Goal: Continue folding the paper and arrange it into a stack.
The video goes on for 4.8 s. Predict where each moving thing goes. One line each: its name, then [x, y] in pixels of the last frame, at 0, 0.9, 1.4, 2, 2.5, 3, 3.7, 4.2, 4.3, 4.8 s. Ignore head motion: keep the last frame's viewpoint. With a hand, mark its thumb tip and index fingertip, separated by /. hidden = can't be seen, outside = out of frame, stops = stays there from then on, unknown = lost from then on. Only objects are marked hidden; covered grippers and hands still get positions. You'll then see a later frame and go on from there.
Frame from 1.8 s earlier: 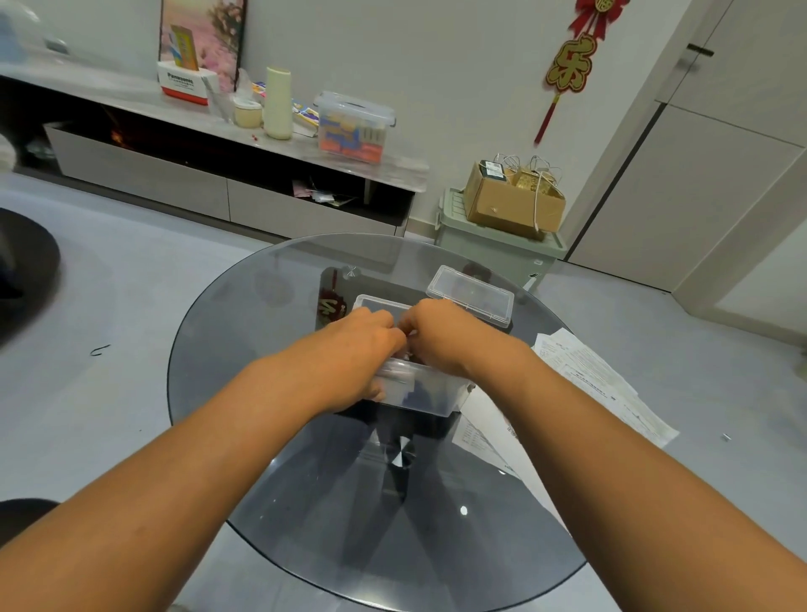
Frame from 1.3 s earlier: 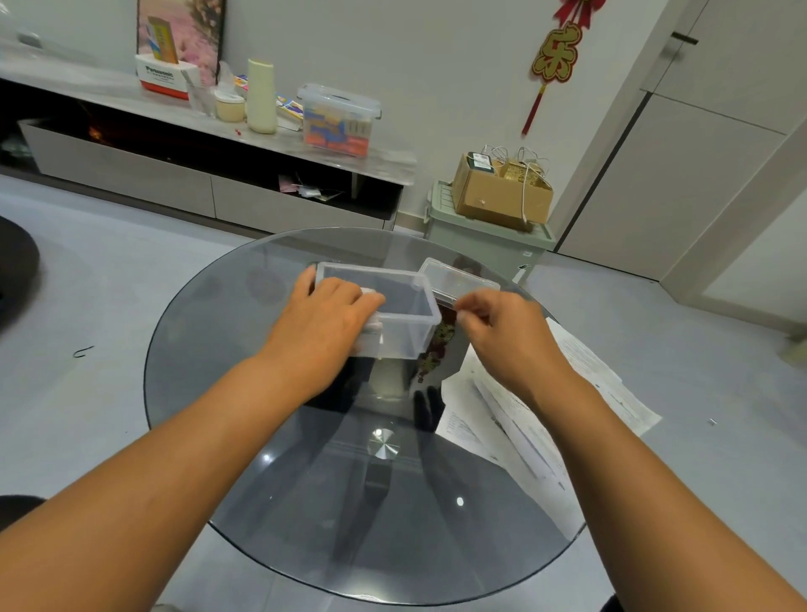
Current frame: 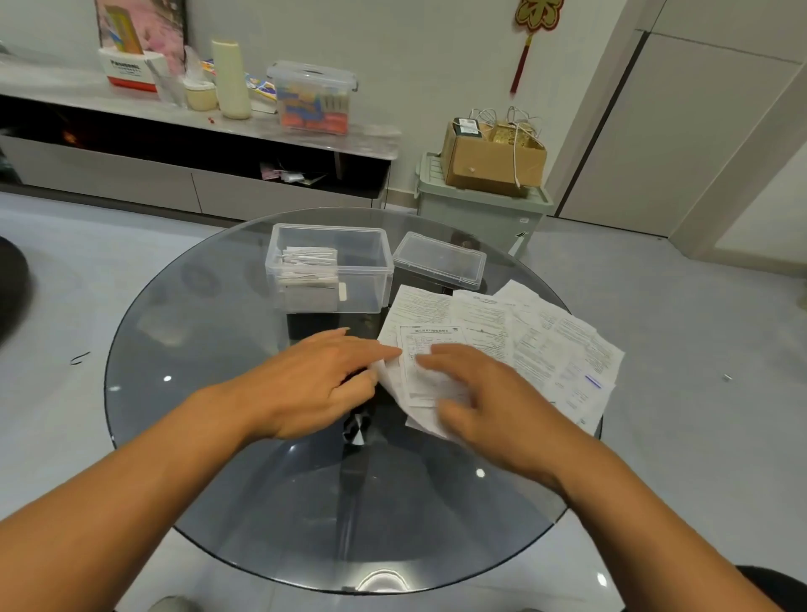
small white paper leaflet: [435, 366] [407, 382] [414, 405] [406, 388] [385, 382] [373, 389] [390, 377] [389, 376] [378, 363] [342, 345]
large printed paper leaflet: [416, 310] [416, 310] [416, 310] [416, 310] [416, 310] [416, 310] [416, 310] [416, 310] [397, 401] [406, 376]
left hand: [380, 363]/[408, 348] [402, 424]/[423, 357] [398, 423]/[397, 410] [384, 399]/[393, 370] [382, 407]/[403, 330] [385, 411]/[390, 367] [384, 384]/[379, 360] [385, 377]/[383, 370] [373, 365]/[363, 368] [308, 340]/[320, 330]
right hand: [441, 398]/[416, 351] [443, 377]/[421, 364] [420, 412]/[428, 402] [442, 376]/[452, 389] [403, 391]/[393, 386] [383, 410]/[389, 370] [385, 392]/[409, 373] [399, 395]/[402, 380] [387, 426]/[394, 387] [402, 441]/[384, 383]

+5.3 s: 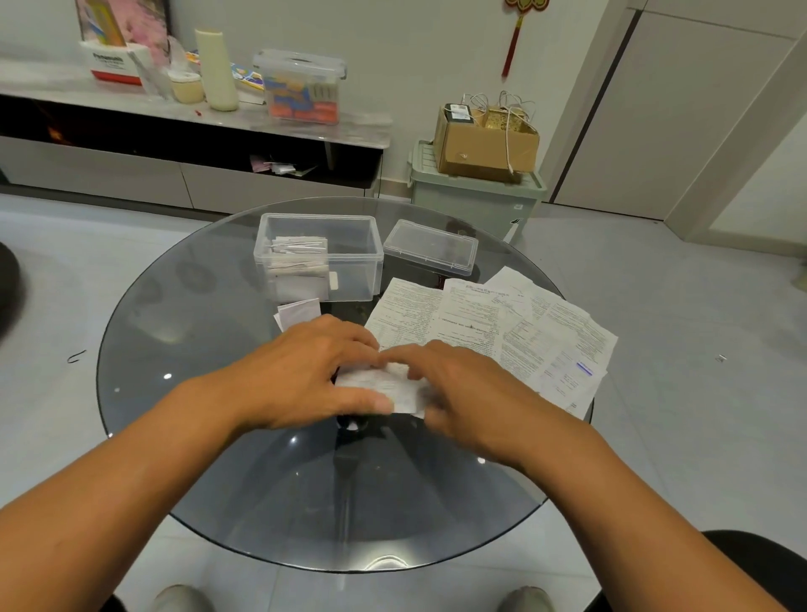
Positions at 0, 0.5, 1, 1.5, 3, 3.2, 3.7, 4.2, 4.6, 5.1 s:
large printed paper leaflet: [397, 372] [410, 356] [421, 356] [420, 361] [388, 358] [387, 355] [390, 360] [367, 369] [373, 370] [364, 342]
left hand: [390, 400]/[395, 364] [378, 361]/[395, 356] [393, 387]/[380, 277] [396, 384]/[418, 356] [388, 389]/[395, 312] [384, 372]/[380, 294] [376, 370]/[386, 340] [372, 405]/[386, 322] [374, 373]/[388, 339] [338, 380]/[354, 378]
right hand: [417, 404]/[372, 350] [464, 443]/[427, 341] [452, 376]/[459, 375] [440, 374]/[489, 310] [398, 371]/[423, 390] [393, 367]/[440, 387] [435, 350]/[420, 373] [370, 380]/[375, 369] [384, 364]/[401, 360] [415, 338]/[412, 350]

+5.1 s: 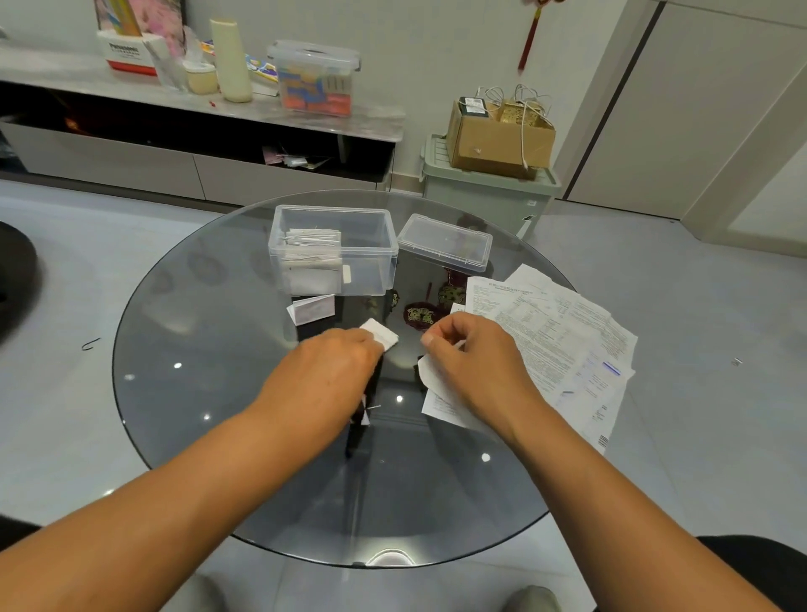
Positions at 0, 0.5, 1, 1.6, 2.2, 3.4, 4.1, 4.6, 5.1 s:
large printed paper leaflet: [378, 336] [348, 314] [322, 304] stops
white printed paper slip: [527, 336] [508, 342] [446, 336] [425, 356] [416, 351] [394, 355] [396, 375] [350, 314] [334, 322]
paper leaflet with blue logo: hidden [480, 302] [480, 302] [480, 302] [480, 302] [480, 302] [480, 302] [474, 330] [442, 337]
left hand: [350, 374]/[366, 372] [301, 339]/[331, 328] [414, 393]/[427, 308] [386, 378]/[403, 362] [393, 373]/[385, 279] [378, 355]/[388, 353] [390, 376]/[405, 358] [321, 345]/[355, 334] [415, 410]/[429, 359]
right hand: [428, 334]/[426, 345] [467, 389]/[490, 347] [420, 367]/[426, 396] [461, 378]/[449, 365] [421, 366]/[467, 318] [423, 381]/[405, 355] [405, 372]/[423, 348] [454, 402]/[441, 339] [417, 379]/[412, 382]

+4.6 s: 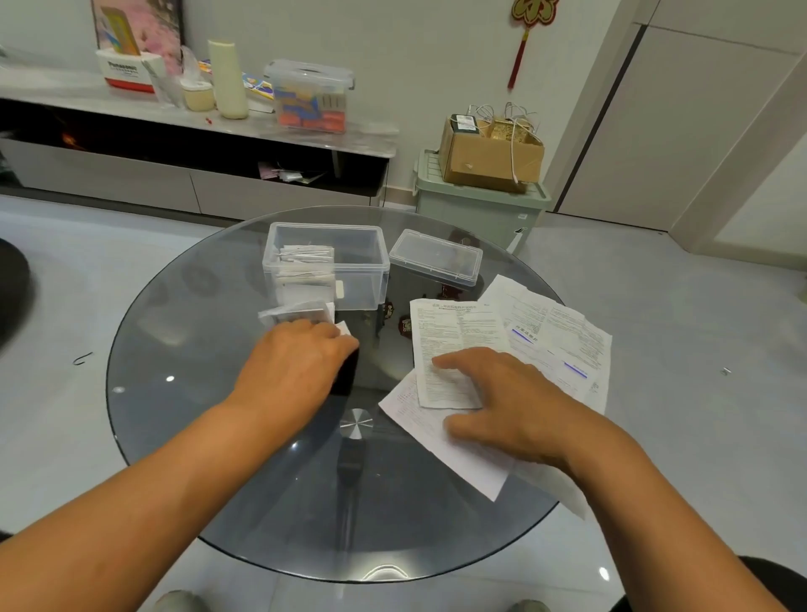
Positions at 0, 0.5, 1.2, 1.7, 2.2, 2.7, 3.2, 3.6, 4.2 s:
white printed paper slip: [342, 331] [324, 341] stops
paper leaflet with blue logo: [456, 350] [422, 358] [415, 383] [419, 386] [385, 381] [388, 389] [393, 374] [386, 369] [382, 375]
left hand: [314, 360]/[348, 349] [406, 424]/[420, 374] [398, 409]/[393, 302] [396, 410]/[407, 371] [394, 417]/[418, 352] [380, 407]/[396, 393] [381, 350]/[395, 337] [379, 379]/[390, 348] [370, 391]/[392, 378]
right hand: [444, 415]/[432, 353] [407, 394]/[403, 397] [416, 409]/[442, 346] [441, 350]/[479, 325] [402, 391]/[398, 381] [399, 376]/[408, 374] [390, 374]/[418, 397] [396, 368]/[419, 361] [374, 387]/[379, 360]

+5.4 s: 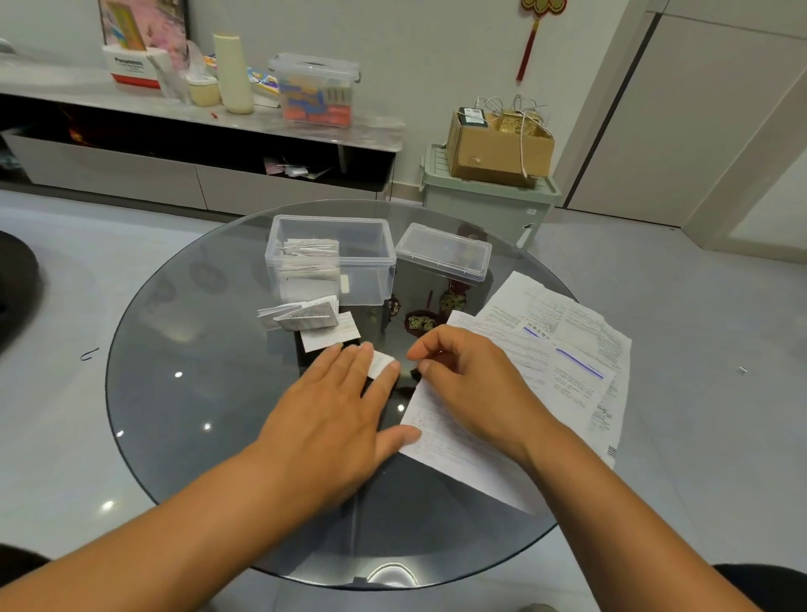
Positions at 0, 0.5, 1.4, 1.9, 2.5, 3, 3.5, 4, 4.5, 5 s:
paper leaflet with blue logo: [380, 365] [363, 353] [333, 332] stops
pale pink printed sheet: [479, 423] [477, 412] [457, 398] [445, 398] [443, 358] [432, 357] [424, 366] [424, 360] [425, 363] [420, 370]
left hand: [419, 424]/[394, 354] [404, 382]/[414, 314] [399, 376]/[410, 378] [373, 435]/[414, 368] [409, 380]/[390, 294] [412, 379]/[427, 355] [411, 389]/[412, 368] [421, 392]/[412, 371] [397, 380]/[400, 384] [412, 374]/[419, 362]
right hand: [421, 360]/[407, 357] [477, 371]/[458, 360] [471, 393]/[445, 371] [467, 407]/[462, 399] [445, 393]/[497, 352] [501, 304]/[474, 332] [450, 400]/[420, 363] [437, 373]/[436, 317] [462, 343]/[466, 345] [423, 369]/[421, 338]

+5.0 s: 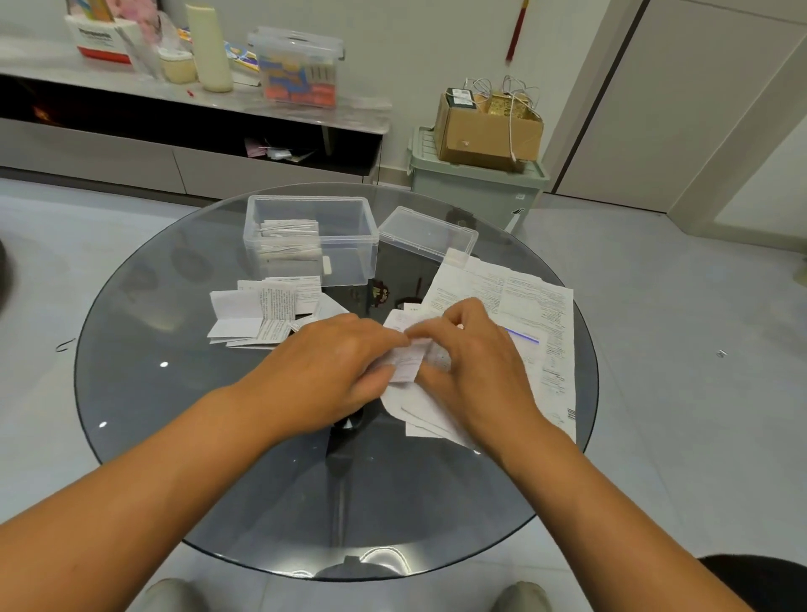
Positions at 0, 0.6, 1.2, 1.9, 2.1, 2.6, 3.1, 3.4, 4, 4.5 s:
small white paper leaflet: [235, 314] [235, 314] [235, 314] [235, 314] [235, 314] [235, 314] [235, 314] [243, 310] [261, 301] [299, 333]
large printed paper leaflet: [277, 310] [277, 310] [277, 310] [277, 310] [277, 310] [277, 310] [277, 310] [269, 311] [293, 300] [312, 330]
white printed paper slip: [328, 308] [328, 308] [328, 308] [323, 307] [331, 293] [347, 296] [348, 317] [328, 340] [321, 307] [299, 305]
paper leaflet with blue logo: [306, 322] [306, 322] [306, 322] [311, 318] [326, 299] [341, 305] [347, 322] [329, 342] [322, 307] [300, 306]
pale pink printed sheet: [406, 358] [412, 367] [394, 375] [391, 350] [392, 348] [385, 323] [374, 324] [354, 353] [358, 324] [339, 323]
left hand: [398, 362]/[405, 350] [398, 373]/[402, 312] [383, 392]/[406, 321] [335, 334]/[324, 316] [328, 307]/[311, 327] [359, 329]/[380, 257] [358, 357]/[364, 285] [269, 308]/[271, 267] [268, 295]/[269, 299] [313, 340]/[329, 340]
right hand: [409, 357]/[406, 325] [410, 369]/[442, 344] [380, 385]/[409, 352] [398, 337]/[393, 328] [397, 337]/[404, 339] [383, 328]/[375, 287] [379, 339]/[374, 319] [373, 362]/[358, 350] [354, 322]/[351, 326] [335, 321]/[322, 310]

